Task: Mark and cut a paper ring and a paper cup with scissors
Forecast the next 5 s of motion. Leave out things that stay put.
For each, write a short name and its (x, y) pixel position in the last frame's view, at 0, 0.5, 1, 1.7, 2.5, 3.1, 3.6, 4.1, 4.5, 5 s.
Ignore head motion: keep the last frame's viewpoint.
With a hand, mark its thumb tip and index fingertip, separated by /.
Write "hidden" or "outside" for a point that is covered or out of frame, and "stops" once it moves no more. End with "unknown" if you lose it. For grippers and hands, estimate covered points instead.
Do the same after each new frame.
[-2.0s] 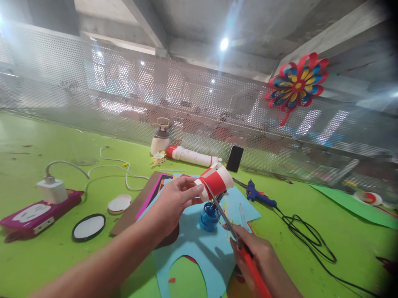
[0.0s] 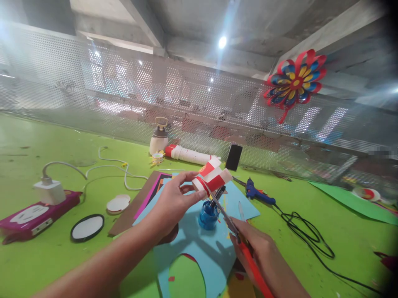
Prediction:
red and yellow handled scissors: (239, 238) (241, 240) (240, 239) (240, 237) (256, 226) (255, 229) stops
white paper cup base with red edge: (200, 186) (200, 186) (200, 188) (189, 179) (189, 188) (188, 185) (192, 189) (191, 188) (195, 192) (201, 194)
red and white paper cup body: (215, 176) (216, 177) (215, 179) (202, 194) (202, 194) (205, 188) (240, 175) (232, 174) (226, 170) (220, 165)
left hand: (211, 192)/(202, 178) (210, 192)/(198, 178) (211, 194)/(200, 181) (197, 180)/(191, 170) (191, 179)/(195, 179) (189, 176)/(191, 181) (197, 178)/(197, 179) (199, 180)/(196, 182) (201, 181)/(201, 180) (208, 185)/(207, 183)
right hand: (234, 241)/(220, 223) (234, 241)/(220, 228) (233, 241)/(221, 231) (229, 240)/(221, 227) (256, 225)/(255, 217) (207, 189)/(204, 185) (229, 173)/(228, 169) (232, 168)/(233, 166) unknown

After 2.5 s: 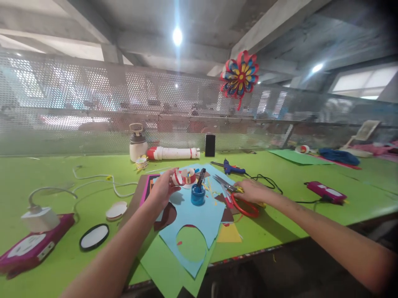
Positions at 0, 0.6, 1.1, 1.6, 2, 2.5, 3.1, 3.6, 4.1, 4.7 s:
red and yellow handled scissors: (235, 192) (235, 195) (235, 195) (235, 195) (235, 195) (235, 195) (235, 195) (235, 195) (236, 194) (241, 187)
white paper cup base with red edge: (177, 178) (175, 176) (180, 177) (179, 177) (183, 179) (187, 178) (189, 181) (188, 177) (196, 179) (194, 175)
red and white paper cup body: (188, 176) (189, 174) (215, 158) (210, 160) (205, 157) (200, 155) (195, 153) stops
left hand: (177, 170)/(180, 169) (175, 168)/(177, 173) (181, 168)/(182, 169) (183, 169)/(182, 172) (185, 169)/(185, 170) (191, 170)/(190, 170) (191, 172)/(191, 172) (193, 172)/(191, 171) (195, 179)/(198, 170) (196, 185)/(198, 167)
right hand: (234, 191)/(233, 186) (193, 177)/(190, 175) (208, 160)/(207, 157) (210, 155)/(210, 153) unknown

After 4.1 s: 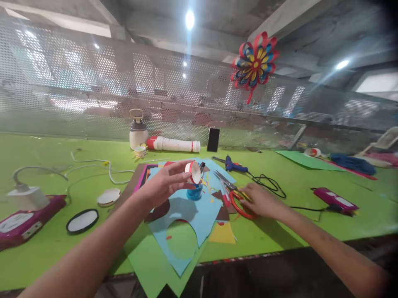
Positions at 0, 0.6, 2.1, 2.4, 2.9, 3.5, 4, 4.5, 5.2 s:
red and yellow handled scissors: (235, 192) (242, 185) (216, 191) (219, 192) (218, 191) (217, 192) (214, 195) (213, 195) (215, 197)
white paper cup base with red edge: (193, 173) (190, 168) (184, 161) (184, 160) (185, 163) (185, 162) (183, 162) (180, 160) (180, 159)
left hand: (191, 173)/(196, 163) (191, 179)/(196, 160) (187, 162)/(184, 151) (181, 158)/(182, 151) (180, 160)/(184, 155) (184, 160)/(185, 156) (181, 158)/(185, 155) (178, 156)/(181, 154) (179, 156)/(184, 154)
right hand: (240, 198)/(238, 193) (239, 187)/(240, 183) (208, 194)/(207, 187) (211, 190)/(210, 190) (209, 189)/(207, 184) (207, 189)/(206, 187) (204, 197)/(203, 192) (205, 201)/(203, 188) (207, 200)/(205, 188)

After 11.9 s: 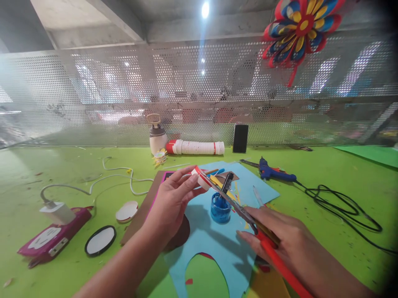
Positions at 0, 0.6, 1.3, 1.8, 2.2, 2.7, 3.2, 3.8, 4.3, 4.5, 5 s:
right hand: (242, 230)/(235, 222) (240, 231)/(232, 221) (242, 232)/(236, 225) (243, 231)/(236, 224) (245, 230)/(237, 226) (249, 229)/(241, 231) (249, 231)/(239, 231) (253, 233)/(243, 234) (256, 235)/(240, 230) (257, 235)/(243, 234) (257, 235)/(244, 236)

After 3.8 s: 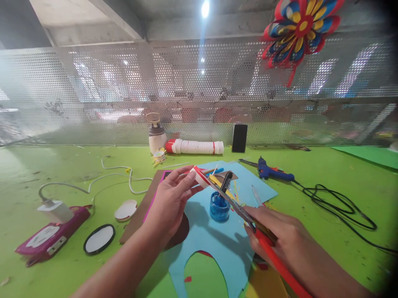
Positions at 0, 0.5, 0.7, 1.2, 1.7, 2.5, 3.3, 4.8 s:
right hand: (252, 231)/(241, 232) (254, 234)/(238, 228) (256, 233)/(241, 233) stops

